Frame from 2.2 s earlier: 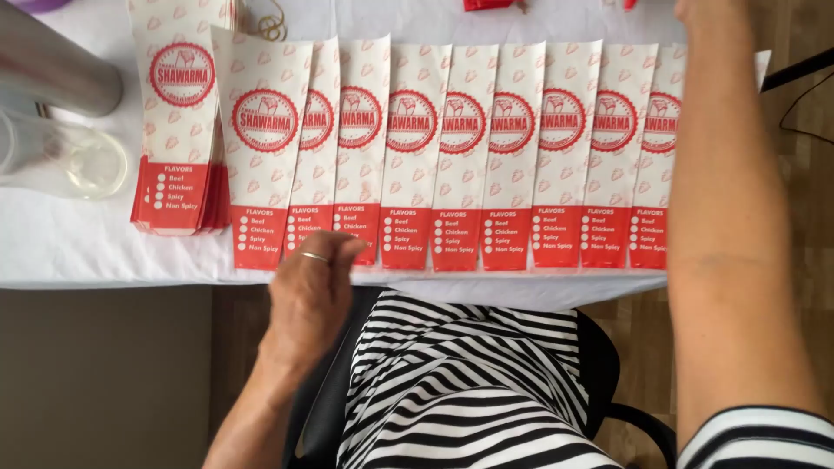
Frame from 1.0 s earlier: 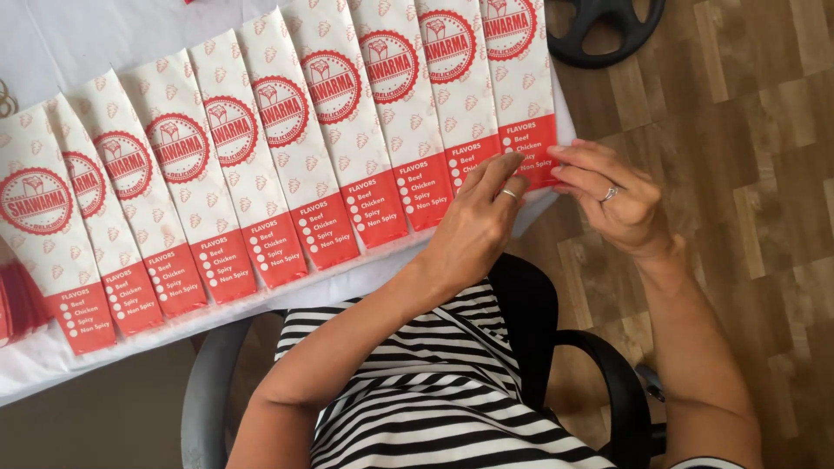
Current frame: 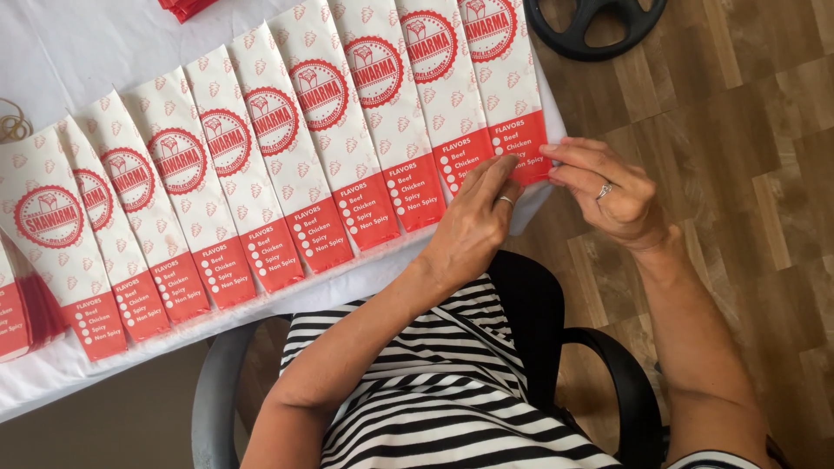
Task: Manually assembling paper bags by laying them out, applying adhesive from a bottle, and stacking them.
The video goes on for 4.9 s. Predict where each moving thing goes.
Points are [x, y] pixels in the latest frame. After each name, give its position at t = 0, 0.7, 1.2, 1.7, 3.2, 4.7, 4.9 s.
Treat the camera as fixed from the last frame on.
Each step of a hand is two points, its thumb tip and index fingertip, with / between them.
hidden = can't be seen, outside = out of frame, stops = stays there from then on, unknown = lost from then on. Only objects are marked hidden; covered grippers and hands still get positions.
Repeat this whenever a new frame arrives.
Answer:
left hand: [519, 187]/[510, 187] [517, 180]/[508, 186] [517, 183]/[508, 183] [513, 180]/[508, 169] [507, 184]/[511, 161] [451, 211]/[457, 194] [455, 206]/[456, 195]
right hand: [550, 170]/[547, 174] [552, 171]/[556, 174] [549, 167]/[559, 173] [535, 161]/[560, 156] [543, 150]/[561, 149] [492, 196]/[489, 178] [486, 195]/[484, 185]

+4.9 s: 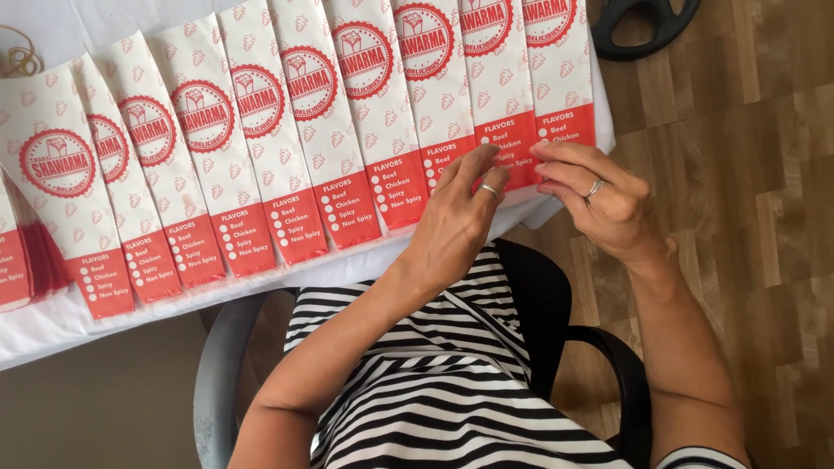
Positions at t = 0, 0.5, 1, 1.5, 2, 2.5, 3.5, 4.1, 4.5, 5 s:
left hand: [498, 187]/[502, 175] [501, 188]/[495, 190] [497, 190]/[491, 194] [495, 192]/[494, 189] [489, 188]/[495, 175] [494, 191]/[493, 170] [480, 205]/[488, 184] [440, 216]/[437, 206] [438, 216]/[432, 212] [439, 215]/[435, 212]
right hand: [534, 178]/[534, 168] [536, 178]/[537, 176] [536, 178]/[542, 179] [528, 174]/[536, 170] [529, 165]/[529, 163] [526, 165]/[528, 159] [531, 170]/[517, 164] [461, 211]/[462, 190] [466, 208]/[467, 197] [469, 204]/[472, 200]

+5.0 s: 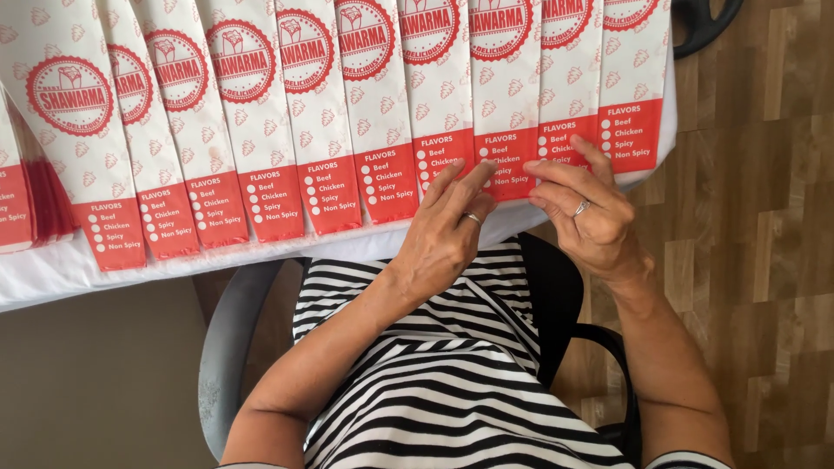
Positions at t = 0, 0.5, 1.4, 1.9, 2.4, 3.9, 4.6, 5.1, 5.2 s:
red and white shawarma paper bag: [437, 85] [437, 85] [437, 85] [437, 85] [437, 85] [427, 89] [431, 99] stops
left hand: [495, 201]/[488, 197] [489, 196]/[480, 205] [504, 191]/[488, 172] [481, 188]/[488, 165] [489, 188]/[487, 162] [426, 207]/[420, 201] [424, 209]/[420, 212] [425, 206]/[418, 205] [424, 205]/[417, 200]
right hand: [530, 193]/[532, 189] [524, 184]/[538, 189] [521, 176]/[533, 171] [519, 176]/[533, 167] [518, 175]/[527, 167] [452, 200]/[451, 192] [461, 202]/[466, 201] [447, 195]/[458, 186] [442, 195]/[455, 181]

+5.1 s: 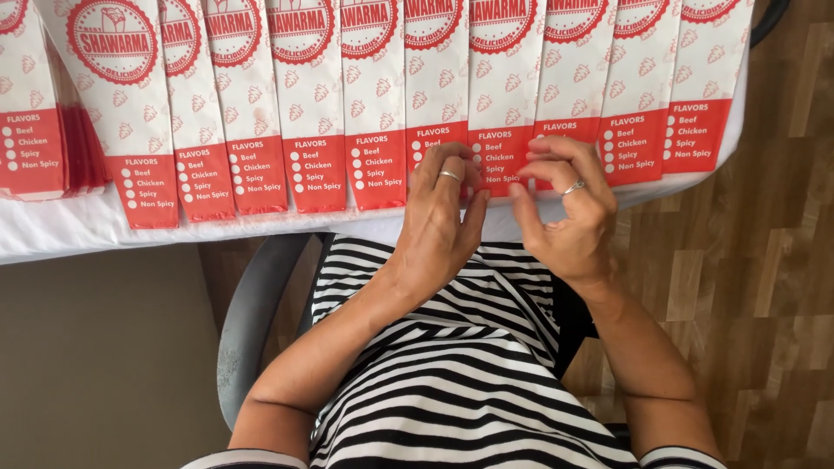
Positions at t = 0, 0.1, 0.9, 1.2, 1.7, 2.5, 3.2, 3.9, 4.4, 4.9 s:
left hand: [480, 187]/[475, 185] [480, 186]/[475, 180] [481, 186]/[476, 169] [494, 181]/[480, 160] [477, 190]/[480, 178] [410, 196]/[405, 186] [403, 203]/[406, 200] [411, 198]/[405, 200] [407, 190]/[404, 194] [410, 192]/[407, 183]
right hand: [509, 177]/[523, 169] [504, 176]/[521, 163] [505, 173]/[521, 153] [524, 171]/[523, 155] [498, 175]/[522, 153] [437, 196]/[438, 174] [444, 198]/[445, 192] [448, 187]/[461, 190] [444, 181]/[449, 172] [429, 186]/[447, 168]

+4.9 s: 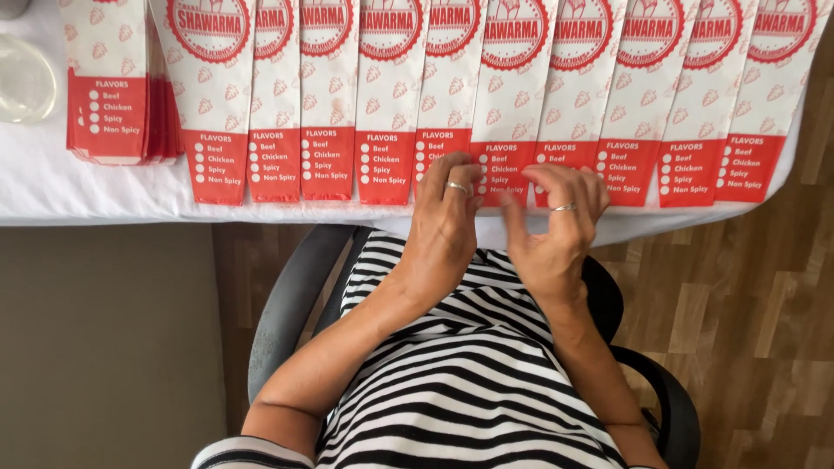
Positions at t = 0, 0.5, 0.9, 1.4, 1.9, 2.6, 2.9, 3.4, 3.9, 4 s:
left hand: [477, 193]/[476, 185] [498, 192]/[480, 166] [479, 198]/[481, 181] [420, 208]/[417, 193] [412, 198]/[408, 189] [417, 202]/[410, 194] [423, 201]/[412, 204] [417, 199]/[411, 188] stops
right hand: [500, 190]/[524, 174] [522, 187]/[528, 175] [507, 190]/[524, 175] [455, 202]/[457, 183] [447, 204]/[449, 185] [453, 202]/[460, 202] [452, 197]/[463, 202] [449, 191]/[453, 179] [457, 189]/[454, 177] [440, 190]/[448, 170]

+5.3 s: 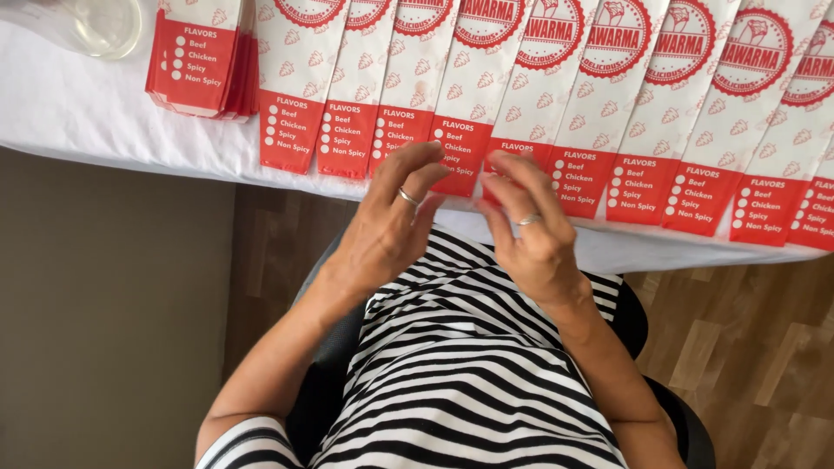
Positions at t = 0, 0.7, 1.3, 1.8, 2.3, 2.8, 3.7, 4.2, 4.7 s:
left hand: [444, 190]/[448, 167] [420, 185]/[422, 176] [424, 186]/[423, 186] [425, 183]/[422, 185] [424, 184]/[416, 171] [414, 188]/[423, 171] [419, 180]/[413, 162] [418, 187]/[398, 169] [354, 179]/[352, 161]
right hand: [482, 194]/[483, 175] [460, 195]/[465, 185] [463, 190]/[472, 196] [464, 187]/[472, 198] [465, 186]/[474, 185] [469, 181]/[466, 180] [464, 187]/[467, 175] [463, 186]/[465, 176] [392, 183]/[394, 168]

